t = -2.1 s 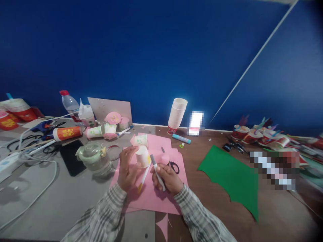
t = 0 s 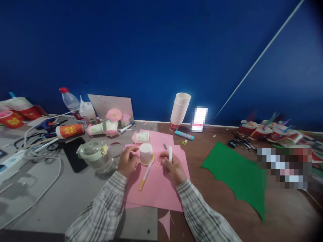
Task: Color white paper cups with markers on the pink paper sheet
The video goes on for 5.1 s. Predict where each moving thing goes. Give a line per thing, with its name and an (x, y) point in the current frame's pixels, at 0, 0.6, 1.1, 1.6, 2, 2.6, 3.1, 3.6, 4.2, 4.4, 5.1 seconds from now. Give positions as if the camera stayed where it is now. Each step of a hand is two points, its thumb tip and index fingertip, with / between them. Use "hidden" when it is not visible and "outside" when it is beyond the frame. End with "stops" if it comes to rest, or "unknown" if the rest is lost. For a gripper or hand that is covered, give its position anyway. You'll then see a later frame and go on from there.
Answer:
white marker with gray tip: (171, 155) (163, 157) (174, 163) (167, 173) (165, 173) stops
gray marker cap: (131, 156) hidden hidden (128, 189) stops
left hand: (137, 155)/(137, 149) (144, 154)/(146, 152) (138, 152)/(141, 155) (140, 152)/(141, 157) (141, 153)/(143, 156) (141, 153)/(144, 153) (142, 154)/(144, 155) stops
right hand: (162, 159)/(162, 156) (157, 162)/(153, 153) (176, 158)/(168, 151) (165, 169)/(156, 161) (159, 168)/(155, 162) (159, 170)/(155, 164) (158, 170)/(155, 163) stops

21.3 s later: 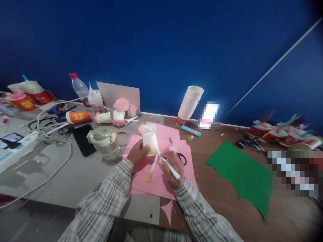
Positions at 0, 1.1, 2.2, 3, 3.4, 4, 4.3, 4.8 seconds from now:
white marker with gray tip: (170, 167) (170, 166) (170, 166) (170, 166) (171, 167) (170, 159) (170, 157) (177, 160)
right hand: (163, 161)/(160, 156) (163, 161)/(160, 156) (163, 161)/(160, 156) (164, 162)/(160, 156) (165, 161)/(162, 154) (163, 158)/(164, 146) (162, 157)/(165, 145) (174, 157)/(170, 147)

